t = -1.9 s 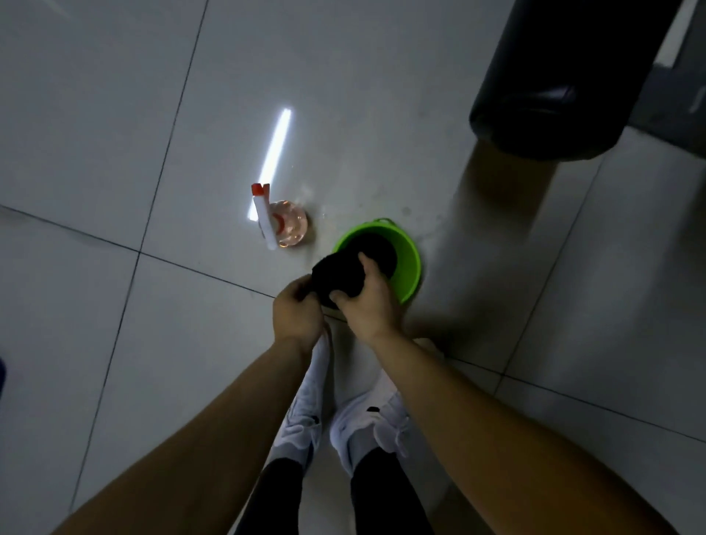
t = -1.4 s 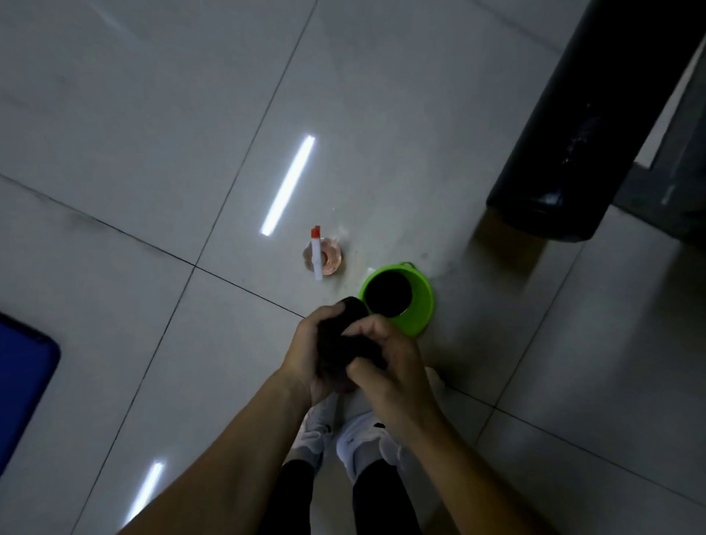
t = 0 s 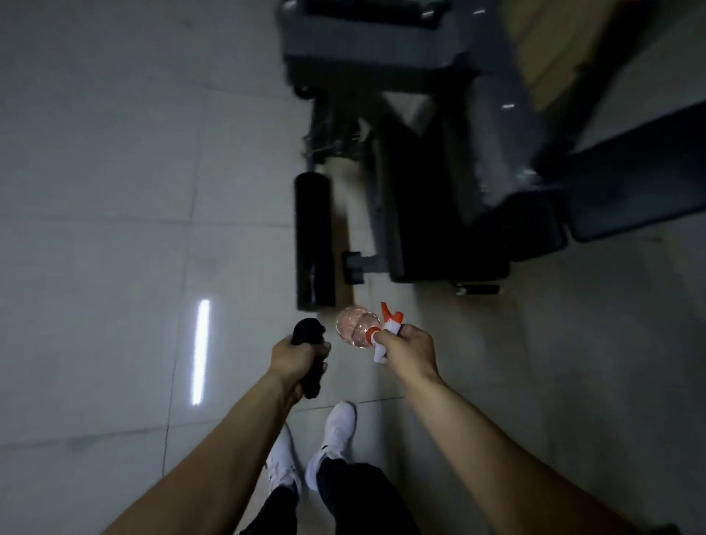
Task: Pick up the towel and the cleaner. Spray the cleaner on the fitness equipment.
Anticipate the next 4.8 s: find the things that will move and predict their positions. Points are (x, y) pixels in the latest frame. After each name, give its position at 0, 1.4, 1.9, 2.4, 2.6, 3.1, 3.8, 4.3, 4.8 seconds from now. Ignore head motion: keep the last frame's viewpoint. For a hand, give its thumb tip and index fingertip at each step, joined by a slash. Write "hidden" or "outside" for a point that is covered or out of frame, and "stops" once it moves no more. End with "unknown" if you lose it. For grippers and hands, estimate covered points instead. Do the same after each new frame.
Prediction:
black towel: (310, 351) (704, 162) (624, 163) (575, 213) (559, 224) (571, 182) outside outside outside
pink spray bottle with red and white trigger: (364, 329) outside (649, 249) (577, 280) (549, 283) (569, 248) outside (512, 18) (512, 18)
left hand: (326, 354)/(324, 339) outside (639, 163)/(627, 169) (589, 212)/(575, 216) (572, 220)/(559, 224) (585, 179)/(575, 184) outside outside outside
right hand: (378, 337)/(378, 343) outside (702, 195)/(699, 198) (606, 226)/(601, 229) (567, 232)/(566, 237) (593, 189)/(588, 192) outside outside outside

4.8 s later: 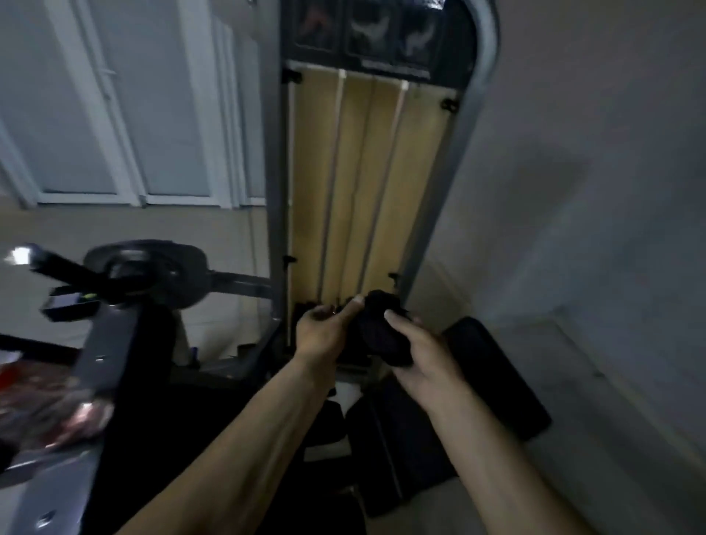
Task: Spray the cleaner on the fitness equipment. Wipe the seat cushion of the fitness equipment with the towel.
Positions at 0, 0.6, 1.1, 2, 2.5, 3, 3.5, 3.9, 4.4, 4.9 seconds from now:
black towel: (382, 328) (549, 385) (479, 326) (494, 333) (445, 341) (444, 340) (444, 341) (453, 380) (445, 401) (430, 413)
left hand: (366, 291)/(350, 307) (470, 372)/(467, 366) (473, 371)/(449, 353) (446, 394)/(426, 362) (461, 393)/(424, 364) (462, 393)/(424, 364) (450, 411)/(412, 379) (449, 412)/(411, 381) (447, 417)/(411, 382) (444, 426)/(408, 388)
right hand: (382, 317)/(376, 309) (544, 389)/(539, 370) (477, 326)/(470, 316) (465, 355)/(460, 349) (455, 340)/(443, 333) (459, 340)/(445, 329) (466, 341)/(447, 329) (479, 379)/(454, 372) (469, 403)/(442, 392) (452, 420)/(430, 407)

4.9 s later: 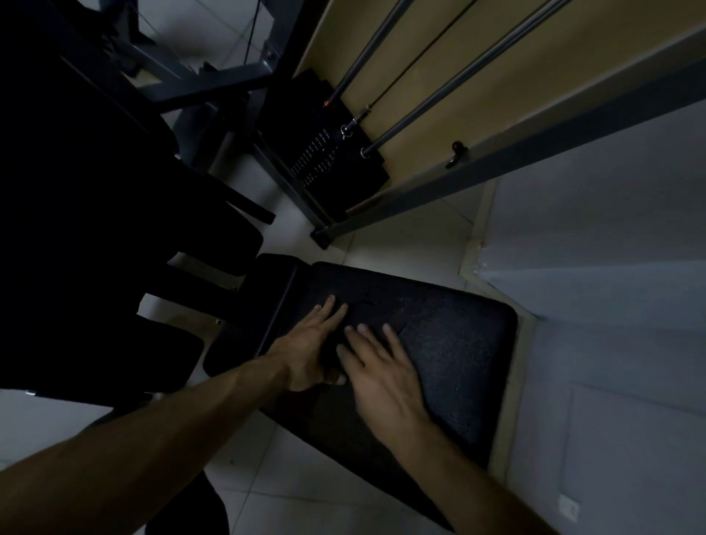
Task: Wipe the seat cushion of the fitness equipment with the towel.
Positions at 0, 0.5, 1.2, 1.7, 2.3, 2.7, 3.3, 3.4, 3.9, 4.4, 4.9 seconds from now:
black towel: (342, 353) (322, 350) (357, 274) (329, 263) (301, 271) (313, 266) (302, 312) (296, 307) (294, 337) (309, 343) (325, 362)
left hand: (344, 378)/(345, 300) (321, 363)/(306, 290) (318, 364)/(308, 292) (307, 376)/(300, 294) (290, 375)/(269, 306) (268, 360)/(257, 330) (242, 384)/(239, 362) (244, 383)/(241, 361) (246, 378)/(241, 362) (240, 388)/(248, 365) (283, 401)/(278, 371)
right hand: (360, 383)/(348, 348) (340, 378)/(328, 350) (377, 301)/(368, 274) (343, 292)/(336, 268) (320, 301)/(309, 284) (334, 286)/(317, 268) (310, 323)/(284, 317) (306, 312)/(284, 303) (305, 340)/(280, 336) (331, 350)/(301, 344) (350, 371)/(321, 365)

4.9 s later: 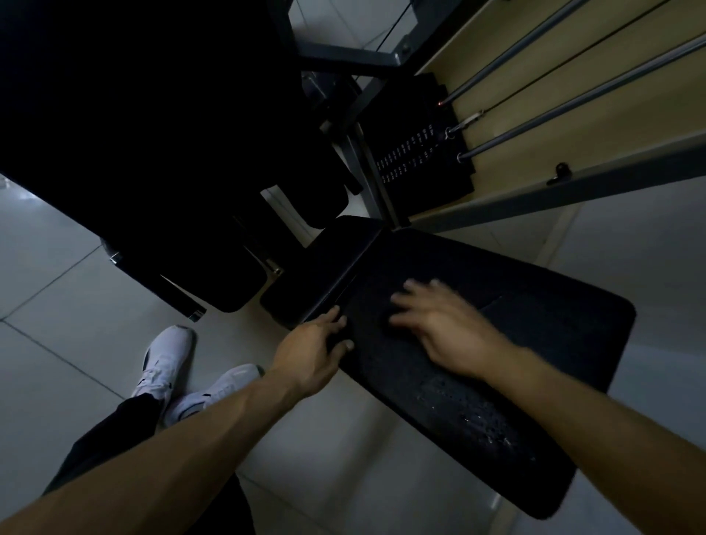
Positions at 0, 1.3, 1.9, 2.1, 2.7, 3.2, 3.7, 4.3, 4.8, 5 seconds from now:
black towel: (399, 314) (494, 295) (530, 304) (462, 411) (502, 434) (555, 405) (627, 357) (624, 439) (442, 475) (480, 507)
left hand: (346, 340)/(344, 313) (397, 358)/(384, 315) (413, 366)/(408, 320) (422, 362)/(413, 314) (487, 382)/(469, 326) (506, 406)/(487, 337) (534, 434)/(559, 374) (528, 455)/(563, 430) (461, 405)/(540, 413) (429, 384)/(490, 409)
right hand: (423, 330)/(395, 316) (508, 310)/(482, 283) (545, 323)/(517, 293) (491, 441)/(457, 420) (533, 468)/(495, 442) (581, 439)/(547, 407) (633, 377)/(633, 341) (610, 446)/(637, 422) (445, 461)/(457, 468) (478, 494)/outside

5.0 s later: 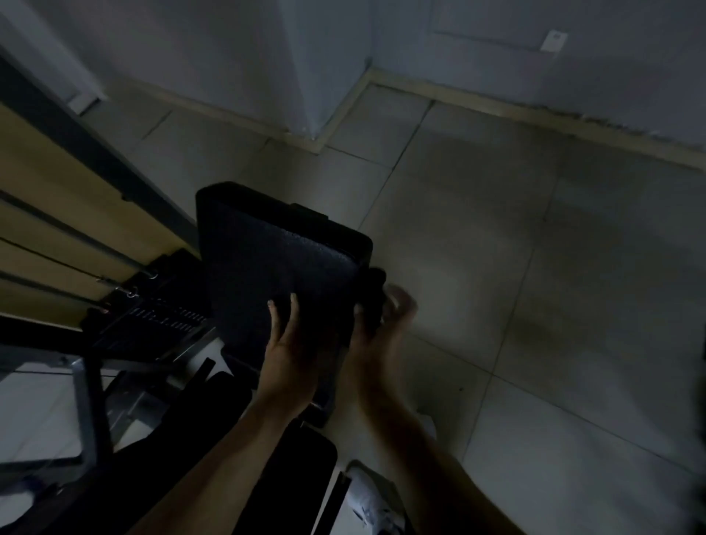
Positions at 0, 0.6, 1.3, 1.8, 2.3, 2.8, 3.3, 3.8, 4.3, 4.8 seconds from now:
black towel: (373, 298) (345, 375) (367, 314) (306, 221) (188, 220) (211, 312) (209, 315) (222, 350) (222, 356) (225, 359)
left hand: (308, 339)/(310, 292) (308, 378)/(308, 332) (305, 332)/(270, 286) (248, 245)/(203, 240) (215, 256)/(192, 273) (230, 303)/(216, 333) (239, 331)/(220, 348) (271, 377)/(254, 387) (291, 389)/(263, 392) (310, 396)/(281, 404)
right hand: (365, 299)/(389, 280) (339, 382)/(337, 368) (367, 311)/(354, 305) (315, 241)/(290, 210) (193, 211)/(170, 212) (207, 310)/(214, 309) (207, 313)/(209, 323) (221, 344)/(220, 350) (232, 352)/(228, 363) (231, 351)/(228, 361)

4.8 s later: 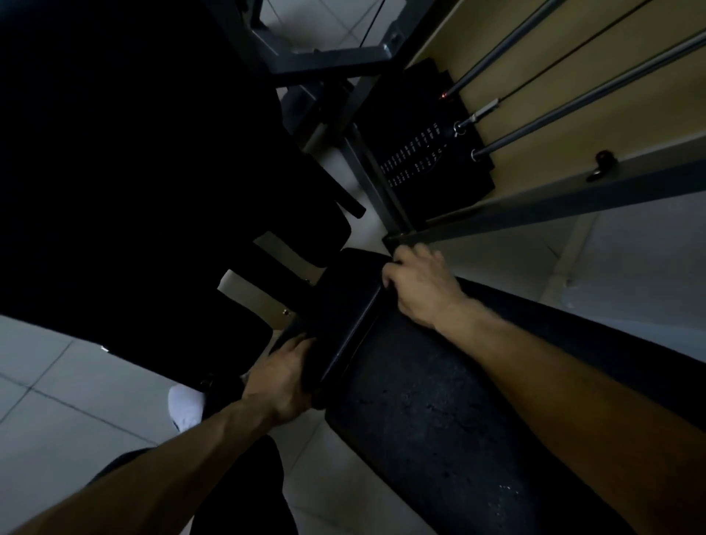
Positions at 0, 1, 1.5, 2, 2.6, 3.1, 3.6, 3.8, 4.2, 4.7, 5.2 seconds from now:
black towel: (390, 276) (311, 427) (330, 396) (399, 240) (353, 249) (358, 246) (332, 261) (316, 273) (320, 281) (352, 273) (350, 298)
left hand: (331, 391)/(317, 333) (303, 401)/(311, 367) (295, 381)/(308, 360) (356, 309)/(336, 287) (376, 294)/(346, 267) (376, 298)/(345, 268) (345, 336)/(322, 298) (345, 337)/(319, 297) (345, 336)/(321, 302) (343, 338)/(317, 312) (334, 358)/(310, 318)
right hand: (401, 287)/(387, 277) (338, 436)/(313, 442) (349, 400)/(330, 403) (402, 249)/(400, 230) (352, 248)/(349, 250) (362, 248)/(352, 238) (347, 282)/(327, 277) (330, 296)/(317, 287) (330, 303)/(319, 288) (359, 294)/(342, 282) (351, 308)/(340, 295)

